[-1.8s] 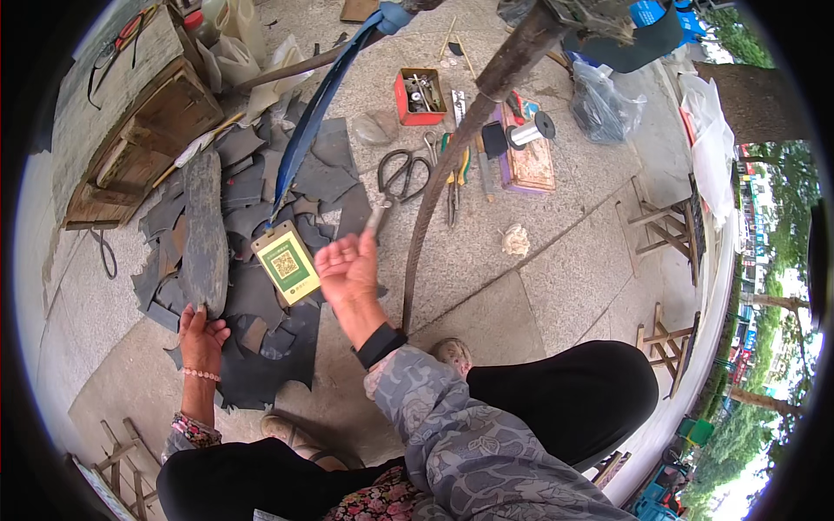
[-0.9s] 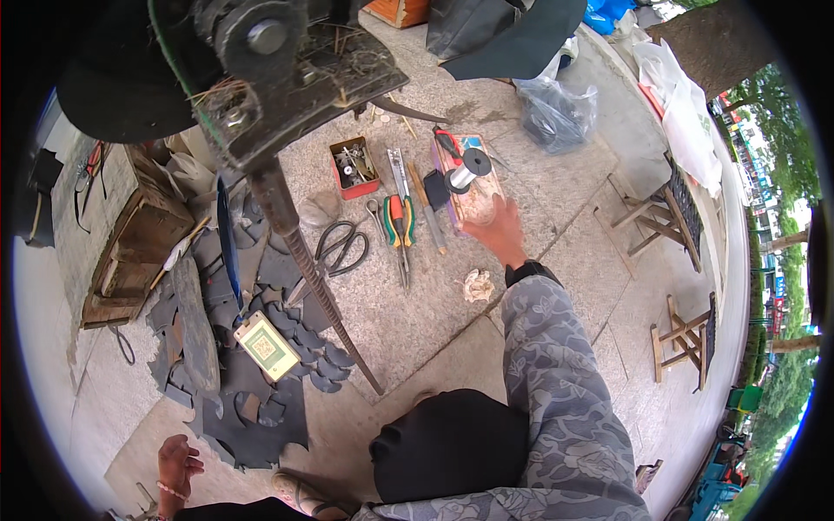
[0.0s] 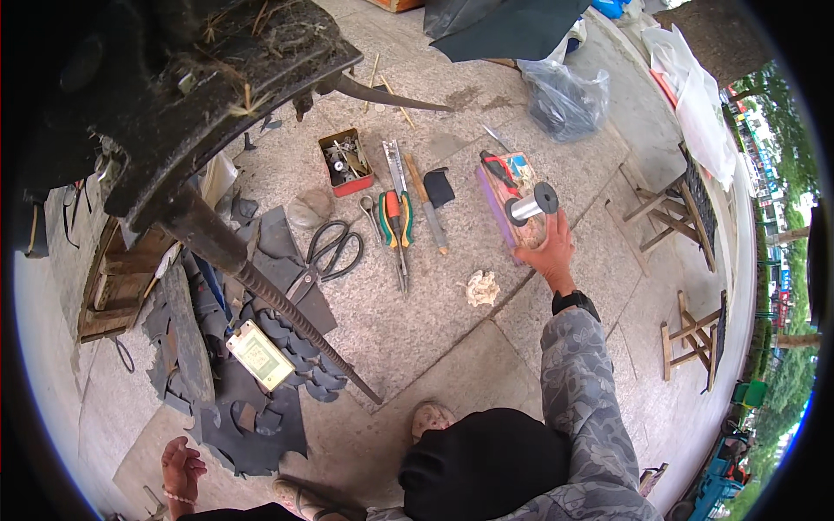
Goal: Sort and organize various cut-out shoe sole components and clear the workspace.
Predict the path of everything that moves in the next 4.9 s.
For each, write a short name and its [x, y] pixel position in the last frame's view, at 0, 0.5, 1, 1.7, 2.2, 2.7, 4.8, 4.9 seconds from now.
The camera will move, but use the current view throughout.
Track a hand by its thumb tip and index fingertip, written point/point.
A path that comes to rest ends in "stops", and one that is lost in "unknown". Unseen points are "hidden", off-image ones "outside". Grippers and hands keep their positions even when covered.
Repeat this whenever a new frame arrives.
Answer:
flat purple-sided box: [515, 208] [514, 236] [518, 207] [513, 201] stops
spool of silver thread: [532, 206] [528, 241] [536, 207] [534, 196] stops
wooden-handled file: [426, 204] [426, 204] [426, 204] [426, 204] [445, 196] [469, 189] stops
green and yellow pliers: [396, 233] [396, 233] [396, 233] [396, 233] [396, 233] [397, 231] [398, 251] [398, 251]
left hand: [180, 445]/[183, 439] [185, 442]/[188, 435] [185, 443]/[188, 436] [169, 447]/[173, 440] [167, 456]/[171, 447] [166, 457]/[168, 448] [194, 447]/[194, 439] [200, 444]/[199, 435]
right hand: [518, 253]/[550, 207] [515, 290]/[542, 245] [528, 257]/[551, 211] [437, 224]/[454, 187] [465, 216]/[463, 202] [407, 233]/[424, 194] [455, 243]/[452, 245] [450, 264]/[443, 263]

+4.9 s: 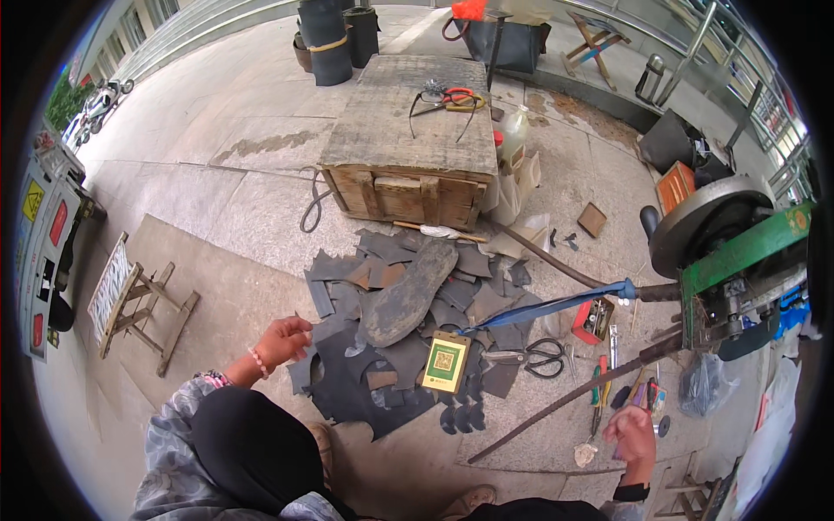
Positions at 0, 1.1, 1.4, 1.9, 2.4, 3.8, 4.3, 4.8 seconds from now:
black-framed glasses: [442, 107] [442, 107] [432, 115] [371, 384] [380, 425] hidden hidden hidden
left hand: [308, 339]/[313, 334] [332, 369]/[327, 343] [330, 368]/[325, 343] [312, 359]/[318, 330] [332, 417]/[345, 405] outside outside [177, 474]/[217, 474]
right hand: [615, 423]/[611, 420] [477, 145]/[462, 128] [471, 145]/[458, 140] [445, 383]/[423, 378] [481, 423]/[467, 422] outside unknown

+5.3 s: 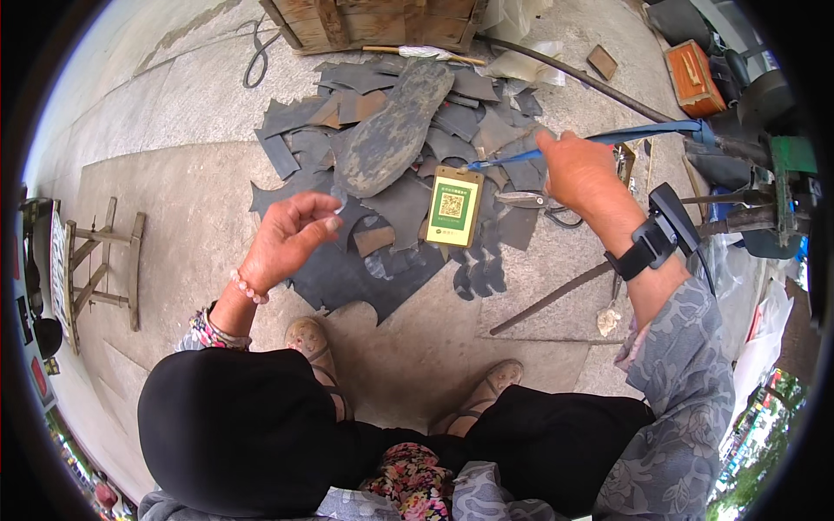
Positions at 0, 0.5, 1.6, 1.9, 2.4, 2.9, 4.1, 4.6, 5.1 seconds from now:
yellow QR card on blue lanyard: [452, 207] [446, 306] [567, 314] [555, 291] [548, 271] stops
large black-handled scissors: [545, 204] [545, 204] [545, 204] [545, 204] [545, 204] [548, 203] [593, 259] [617, 256] [611, 260]
left hand: [332, 222]/[339, 209] [339, 242]/[347, 232] [320, 253]/[324, 246] [320, 257]/[324, 249] [317, 256]/[322, 249] [318, 273]/[323, 266] [304, 254]/[310, 255] [305, 257]/[307, 255] [288, 274]/[288, 267]
right hand: [565, 177]/[552, 146] [530, 370]/[498, 355] [595, 313]/[596, 311] [580, 299]/[581, 295] [655, 158]/[650, 135] [572, 220]/[567, 202] [584, 279]/[593, 280] [602, 269]/[607, 279] [594, 188]/[608, 182]

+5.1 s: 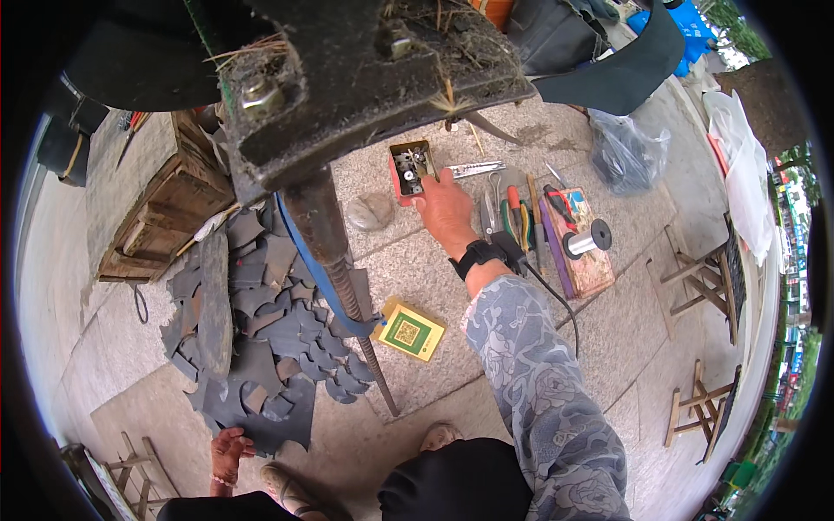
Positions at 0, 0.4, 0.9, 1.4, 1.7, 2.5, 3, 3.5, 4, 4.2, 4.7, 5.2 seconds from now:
dark rubber shoe sole: [215, 307] [215, 307] [215, 307] [215, 307] [215, 307] [215, 307] [216, 316] [165, 385] [166, 394] [152, 399] [167, 394] [166, 392]
red tin of small hardware: [413, 172] [480, 174] [468, 174] stops
round grey stone: [371, 211] [371, 211] [355, 216] [402, 197] [402, 191] [404, 175] stops
bunch of dark rubber scraps: hidden hidden hidden hidden hidden hidden hidden [221, 328] [221, 328] [221, 328] [221, 328] [233, 314]
left hand: [241, 438]/[241, 433] [241, 436]/[243, 432] [242, 445]/[243, 440] [246, 447]/[248, 442] [248, 446]/[251, 440] [218, 407]/[211, 395] [226, 348]/[189, 338] [175, 422]/[171, 410] [169, 423]/[165, 417] [166, 430]/[152, 417] [201, 433]/[183, 410] [239, 319]/[221, 276]
right hand: [420, 206]/[428, 188] [478, 200]/[490, 192] [363, 233]/[358, 193] [395, 202]/[399, 180] [355, 246]/[364, 230] [444, 314]/[441, 301] [375, 411]/[354, 393] [331, 291]/[307, 287] [342, 299]/[319, 297] [333, 300]/[311, 295] [332, 270]/[289, 269] [314, 267]/[280, 262]

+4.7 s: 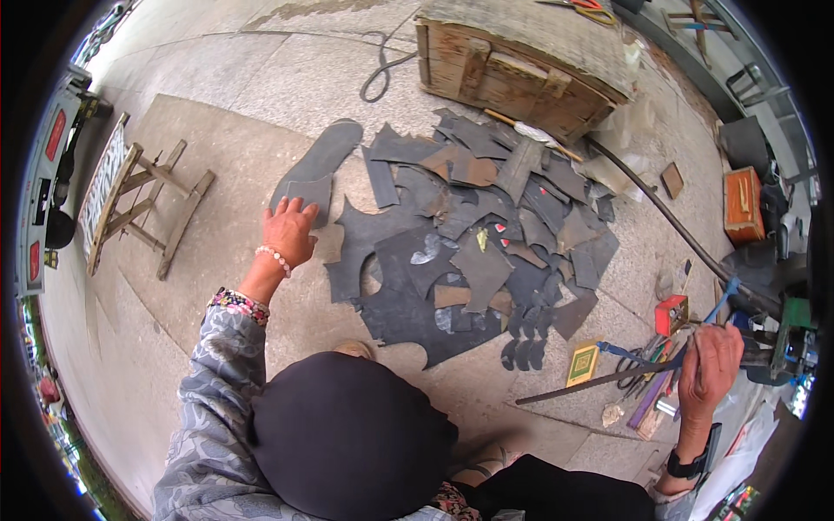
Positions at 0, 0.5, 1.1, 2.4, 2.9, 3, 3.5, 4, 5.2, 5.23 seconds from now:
bunch of dark rubber scraps: [476, 208] [490, 211] [495, 204] [298, 164] stops
long grey and brown rubber strips: hidden hidden hidden [520, 151] [520, 151] [520, 151] [520, 151] [519, 150] [545, 211] [539, 206]
tan notched rubber scrap: [459, 165] [459, 165] [459, 165] [459, 165] [459, 165] [459, 165] [488, 174] [477, 164] stops
left hand: [306, 241]/[314, 204] [494, 221]/[529, 184] [493, 203]/[525, 196] [376, 233]/[369, 196] [429, 293]/[438, 271] [424, 280]/[430, 262] [444, 182]/[482, 156] [475, 173]/[492, 128] [488, 220]/[502, 210] [487, 219]/[501, 209]
right hand: [700, 345]/[703, 330] [691, 330]/[695, 316] [690, 327]/[695, 316] [694, 319]/[698, 311] [696, 318]/[701, 309] [694, 318]/[700, 309] [693, 324]/[699, 313] [691, 332]/[699, 315] [696, 324]/[702, 311] [694, 323]/[701, 311]

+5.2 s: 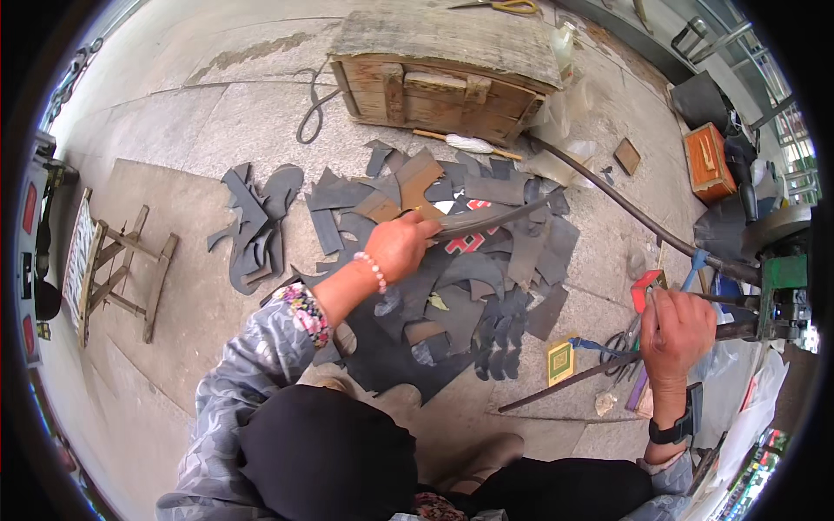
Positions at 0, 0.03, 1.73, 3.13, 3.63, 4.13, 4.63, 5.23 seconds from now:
long grey and brown rubber strips: [485, 219] [478, 215] [268, 224] [268, 224] hidden hidden hidden hidden
tan notched rubber scrap: [407, 189] [407, 189] [409, 210] [279, 198] hidden hidden hidden hidden
black rubber sheet with red characters: [467, 234] [467, 234] [467, 234] [469, 260] [383, 257] [248, 222] [258, 222] [258, 222]
left hand: [425, 242]/[438, 229] [425, 241]/[437, 228] [375, 256]/[383, 234] [448, 296]/[450, 256] [339, 258]/[347, 207] [222, 252]/[214, 225] [384, 283]/[424, 236] [430, 245]/[453, 230]

